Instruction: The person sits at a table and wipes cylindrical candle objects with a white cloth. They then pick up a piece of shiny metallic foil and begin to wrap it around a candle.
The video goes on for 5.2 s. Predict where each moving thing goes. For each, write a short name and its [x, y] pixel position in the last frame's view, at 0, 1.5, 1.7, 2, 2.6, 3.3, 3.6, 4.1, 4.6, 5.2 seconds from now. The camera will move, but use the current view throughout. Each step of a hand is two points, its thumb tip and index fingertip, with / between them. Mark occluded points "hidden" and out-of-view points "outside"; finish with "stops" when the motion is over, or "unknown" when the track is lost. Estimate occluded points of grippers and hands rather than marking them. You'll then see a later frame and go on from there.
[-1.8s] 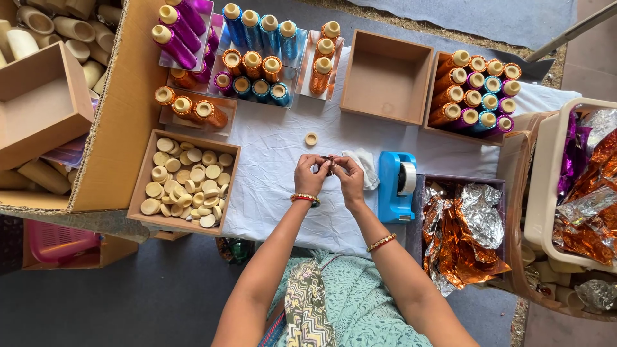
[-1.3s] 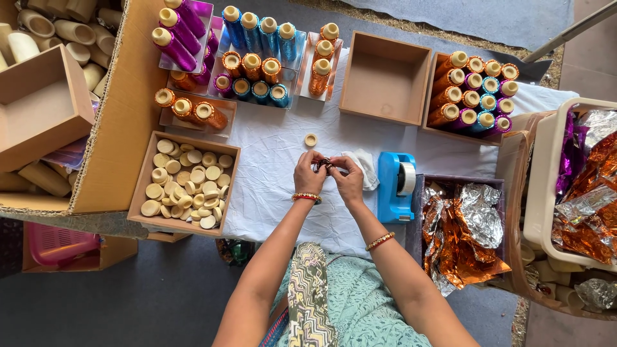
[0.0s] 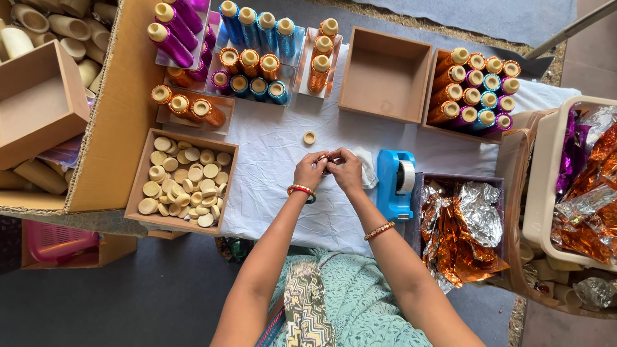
brown foil-wrapped cylinder: [327, 164] [329, 168] [326, 165] [328, 163] [314, 106] stops
left hand: [325, 160]/[327, 152] [322, 160]/[312, 139] [301, 164]/[294, 147] [297, 190]/[284, 165] [298, 216]/[291, 175] [296, 214]/[296, 177] [309, 214]/[308, 184] [271, 231]/[263, 234] [98, 176]/[109, 173] [79, 178]/[56, 179]
right hand: [326, 162]/[329, 157] [334, 166]/[330, 154] [334, 174]/[331, 149] [326, 172]/[326, 150] [314, 115]/[314, 92] [317, 205]/[314, 173] [329, 234]/[319, 223] [346, 173]/[355, 148] [354, 185]/[350, 168] [357, 188]/[361, 171]

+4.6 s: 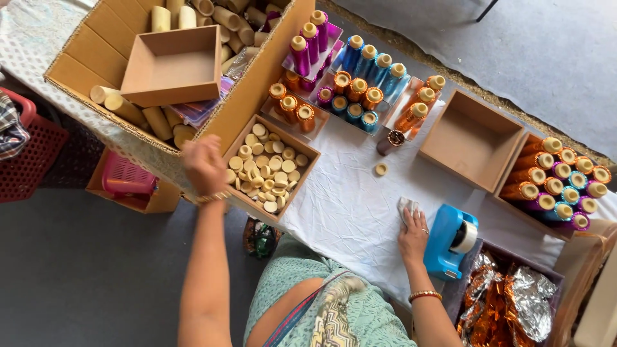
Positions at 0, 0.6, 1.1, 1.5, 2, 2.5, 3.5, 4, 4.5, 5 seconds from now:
small white cloth: [408, 209] [414, 219] [417, 219] [405, 222] [387, 206] [374, 220] [380, 221] [380, 221] [381, 220] [385, 217]
left hand: [208, 141]/[216, 142] [178, 137]/[159, 132] [282, 152]/[284, 150] [289, 153]/[291, 151] [359, 201]/[365, 193] [371, 212]/[379, 205] [385, 209]/[395, 205] [381, 214]/[389, 200] [381, 212]/[397, 214] [386, 214]/[398, 204]
right hand: [403, 225]/[404, 207] [403, 229]/[412, 214] [406, 228]/[416, 214] [400, 231]/[408, 214] [388, 217]/[392, 202] [376, 232]/[375, 226] [387, 233]/[388, 226] [388, 236]/[386, 227] [392, 235]/[387, 226] [392, 231]/[392, 225]

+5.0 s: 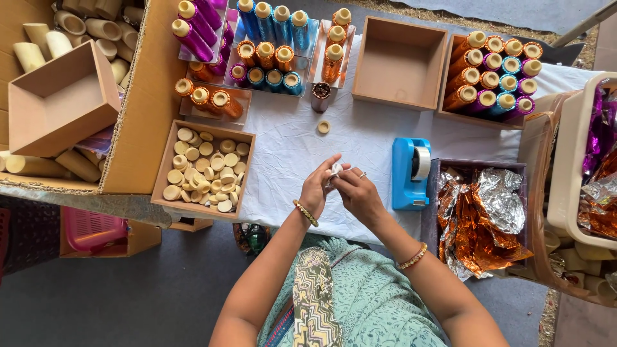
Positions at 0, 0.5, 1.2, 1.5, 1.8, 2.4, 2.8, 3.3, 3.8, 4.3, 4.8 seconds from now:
small white cloth: [334, 173] [343, 172] [330, 164] [340, 164] [337, 157] [335, 158] [340, 162] [335, 158] [329, 159] stops
left hand: [328, 170]/[340, 155] [311, 162]/[320, 147] [334, 171]/[324, 155] [332, 170]/[318, 150] [340, 176]/[335, 167] [337, 174]/[333, 168] [343, 174]/[337, 169] [334, 175]/[330, 169] [327, 174]/[322, 169] [323, 173]/[320, 169] [322, 172]/[319, 168]
right hand: [336, 185]/[333, 179] [345, 170]/[341, 167] [339, 175]/[333, 164] [341, 172]/[338, 161] [343, 172]/[340, 158] [342, 173]/[339, 158] [343, 174]/[343, 160] [342, 172]/[340, 158] [337, 174]/[333, 159] [334, 176]/[329, 161] [329, 178]/[324, 163]

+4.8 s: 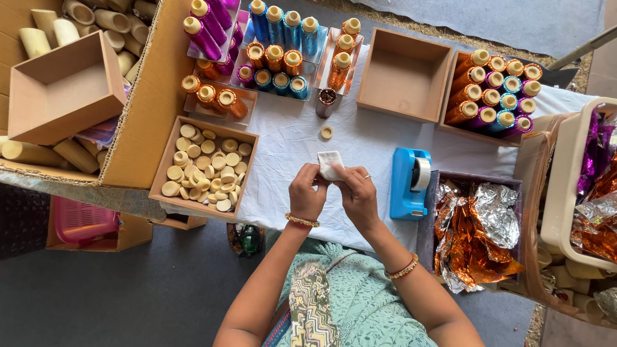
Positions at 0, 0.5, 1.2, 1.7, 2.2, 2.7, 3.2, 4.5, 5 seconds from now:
small white cloth: [331, 165] [333, 165] [339, 168] [336, 168] [340, 172] [341, 175] [337, 168] [355, 200] [349, 166]
round cream cap: hidden hidden [334, 173] [334, 174] [334, 176] [333, 177] hidden [343, 185] [315, 188]
left hand: [326, 176]/[323, 172] [329, 176]/[326, 170] [337, 178]/[333, 171] [330, 179]/[328, 171] [338, 180]/[333, 173] [334, 180]/[333, 176] [326, 172]/[326, 180] [346, 195]/[340, 178] [315, 171]/[316, 175]
right hand: [334, 183]/[329, 167] [336, 181]/[336, 166] [343, 178]/[343, 163] [342, 181]/[341, 165] [342, 181]/[341, 167] [341, 182]/[339, 168] [343, 182]/[337, 169] [350, 184]/[341, 185] [353, 174]/[351, 164]

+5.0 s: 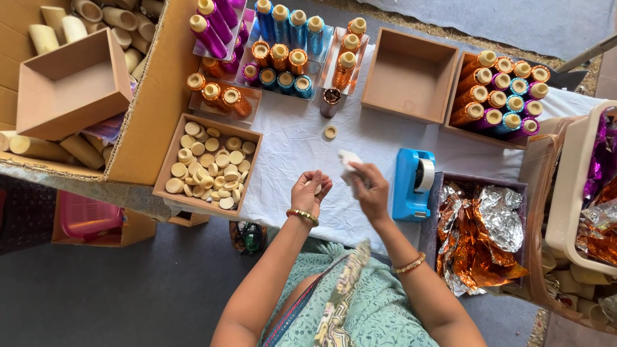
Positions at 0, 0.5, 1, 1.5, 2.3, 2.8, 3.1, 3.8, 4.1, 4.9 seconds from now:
brown foil-wrapped cylinder: [330, 102] [330, 102] [330, 102] [330, 102] [330, 102] [323, 108] [324, 108] [325, 109] [347, 100] [389, 51]
small white cloth: [350, 166] [315, 187] [347, 172] stops
round cream cap: [316, 188] [319, 187] [322, 186] [337, 137] [325, 97] [325, 100] [325, 99] [327, 103] [355, 90] [394, 43]
left hand: [316, 171]/[317, 175] [297, 168]/[314, 164] [317, 176]/[323, 167] [307, 165]/[319, 165] [277, 182]/[288, 183] [276, 182]/[287, 183] [276, 183]/[286, 184] [301, 208]/[294, 173] [301, 214]/[295, 176] [298, 215]/[292, 178]
right hand: [355, 175]/[353, 164] [324, 206]/[312, 198] [325, 196]/[324, 176] [341, 142]/[346, 133] [333, 95]/[334, 93] [331, 105]/[328, 100] [332, 104]/[330, 100] [327, 120]/[333, 95] [352, 111]/[363, 77] [396, 61]/[396, 40]

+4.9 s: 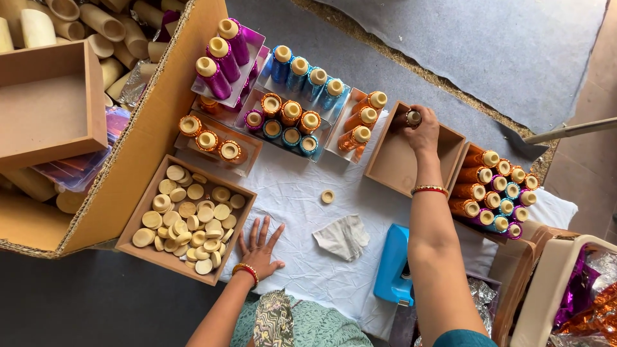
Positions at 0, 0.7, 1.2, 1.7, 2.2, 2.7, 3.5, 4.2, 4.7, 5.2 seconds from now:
small white cloth: [341, 237] [341, 237] [334, 237] [344, 237] [350, 245] [350, 245] [353, 239] [357, 272] [350, 226] [350, 224]
left hand: [284, 267]/[283, 226] [284, 268]/[282, 227] [287, 263]/[286, 222] [282, 261]/[280, 225] [275, 257]/[276, 225] [268, 270]/[273, 235] [329, 279]/[341, 253] [345, 261]/[350, 250] [208, 195]/[209, 187] [222, 192]/[217, 180]
right hand: [408, 128]/[412, 108] [413, 141]/[433, 126] [338, 230]/[338, 213] [350, 247]/[348, 245] [398, 281]/[398, 270] [582, 304]/[569, 298] [455, 301]/[467, 290] [354, 275]/[357, 249] [340, 254]/[346, 231] [345, 245]/[354, 222]

